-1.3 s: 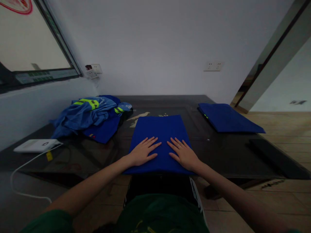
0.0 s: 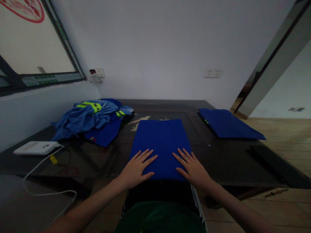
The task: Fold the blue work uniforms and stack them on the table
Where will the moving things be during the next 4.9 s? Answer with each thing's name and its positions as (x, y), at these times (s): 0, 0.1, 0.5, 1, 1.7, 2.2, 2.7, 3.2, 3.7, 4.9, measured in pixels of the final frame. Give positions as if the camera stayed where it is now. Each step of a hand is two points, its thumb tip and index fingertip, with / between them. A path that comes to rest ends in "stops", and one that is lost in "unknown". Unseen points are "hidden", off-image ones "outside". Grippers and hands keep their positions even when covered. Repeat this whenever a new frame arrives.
folded dark blue uniform: (160, 146) (160, 146) (160, 146) (162, 145) (195, 128) (237, 115) (230, 123) (229, 120) stops
light blue work shirt with reflective stripe: (86, 117) (86, 117) (86, 117) (86, 117) (86, 117) (86, 117) (86, 117) (86, 117) (86, 117) (101, 109)
left hand: (153, 174)/(158, 156) (147, 176)/(153, 158) (136, 136)/(137, 131) (145, 124)/(145, 122) (173, 110)/(172, 106) (211, 100)/(207, 97) (204, 111)/(201, 109) (224, 124)/(224, 119) (182, 123)/(185, 116) (93, 65)/(98, 65)
right hand: (176, 168)/(173, 154) (176, 168)/(173, 154) (196, 164)/(193, 151) (192, 151)/(189, 150) (216, 127)/(212, 125) (260, 114)/(257, 112) (251, 123)/(249, 123) (236, 122)/(235, 119) (227, 123)/(226, 119) (174, 139)/(169, 135)

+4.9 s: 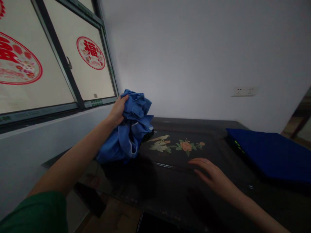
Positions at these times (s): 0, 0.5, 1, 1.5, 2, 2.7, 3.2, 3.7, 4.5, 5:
light blue work shirt with reflective stripe: (127, 128) (187, 172) (201, 183) (208, 191) (192, 184) (195, 189) (190, 186) (185, 183) (188, 188) (191, 187)
left hand: (127, 96)/(130, 96) (149, 106)/(155, 107) (158, 123)/(158, 119) (150, 192)/(146, 198) (157, 161)/(157, 156) (159, 196)/(165, 183) (153, 196)/(164, 181) (147, 148)/(146, 154) (153, 190)/(160, 184) (149, 164)/(150, 162)
right hand: (196, 170)/(189, 164) (203, 154)/(197, 141) (232, 151)/(225, 151) (233, 160)/(222, 146) (196, 150)/(186, 144) unknown

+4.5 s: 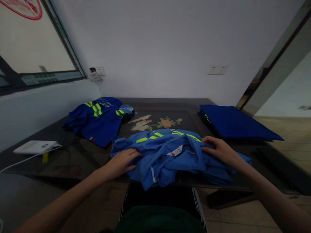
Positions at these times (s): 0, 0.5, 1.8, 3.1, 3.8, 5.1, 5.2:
light blue work shirt with reflective stripe: (168, 157) (170, 155) (155, 145) (158, 144) (163, 145) stops
left hand: (135, 165)/(142, 159) (128, 142)/(130, 141) outside (138, 87)/(133, 88) (157, 118)/(158, 119) (155, 110)/(154, 113) (155, 109)/(154, 112)
right hand: (200, 147)/(202, 146) (207, 143)/(204, 144) (257, 48)/(265, 29) (180, 93)/(183, 95) (169, 119)/(166, 119) (169, 111)/(169, 112) (169, 110)/(169, 111)

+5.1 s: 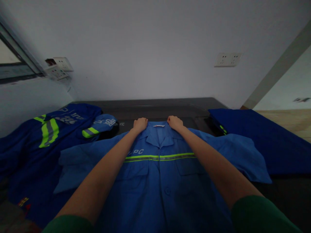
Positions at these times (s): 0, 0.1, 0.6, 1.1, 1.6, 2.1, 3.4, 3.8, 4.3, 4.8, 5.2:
light blue work shirt with reflective stripe: (163, 181) (163, 181) (161, 184) (162, 181) (162, 184) (162, 184) (162, 184) (162, 184) (161, 185) (155, 185) (156, 185)
dark blue uniform with reflective stripes: (49, 144) (49, 144) (49, 144) (49, 144) (49, 144) (49, 144) (38, 145) (21, 144) (11, 151) stops
left hand: (148, 120)/(147, 123) (148, 119)/(147, 122) (145, 125)/(145, 125) (147, 122)/(144, 121) (151, 137)/(147, 127) (152, 136)/(148, 126) (89, 139)/(93, 137) (63, 145)/(68, 139) (73, 161)/(65, 166) (63, 145)/(66, 145) (78, 150)/(83, 140)
right hand: (168, 121)/(168, 121) (168, 120)/(168, 120) (166, 129)/(167, 130) (165, 126)/(165, 126) (158, 144)/(158, 133) (155, 146)/(153, 136) (137, 143)/(137, 135) (138, 143)/(137, 135) (129, 137)/(130, 132) stops

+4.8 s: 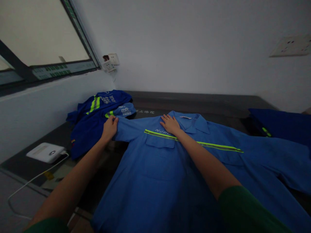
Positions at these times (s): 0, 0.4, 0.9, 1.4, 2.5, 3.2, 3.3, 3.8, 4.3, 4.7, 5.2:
light blue work shirt with reflective stripe: (180, 165) (180, 166) (180, 165) (180, 165) (183, 170) (185, 170) (183, 171) (183, 171) (183, 171) (183, 171) (187, 178)
left hand: (118, 120)/(118, 120) (126, 124)/(128, 119) unknown
right hand: (161, 122)/(161, 117) (161, 122)/(160, 118) (159, 124)/(156, 119) (188, 125)/(184, 117) (294, 160)/(294, 156) (309, 153)/(305, 148) outside (304, 189)/(295, 189) outside outside outside

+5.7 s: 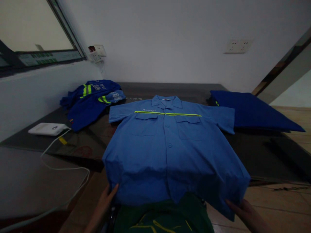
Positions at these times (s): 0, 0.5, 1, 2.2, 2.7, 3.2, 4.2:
light blue work shirt with reflective stripe: (168, 139) (167, 137) (168, 138) (170, 137) (174, 138) (177, 137) (181, 139)
left hand: (118, 181)/(119, 179) (116, 184)/(107, 178) (120, 175)/(109, 167) unknown

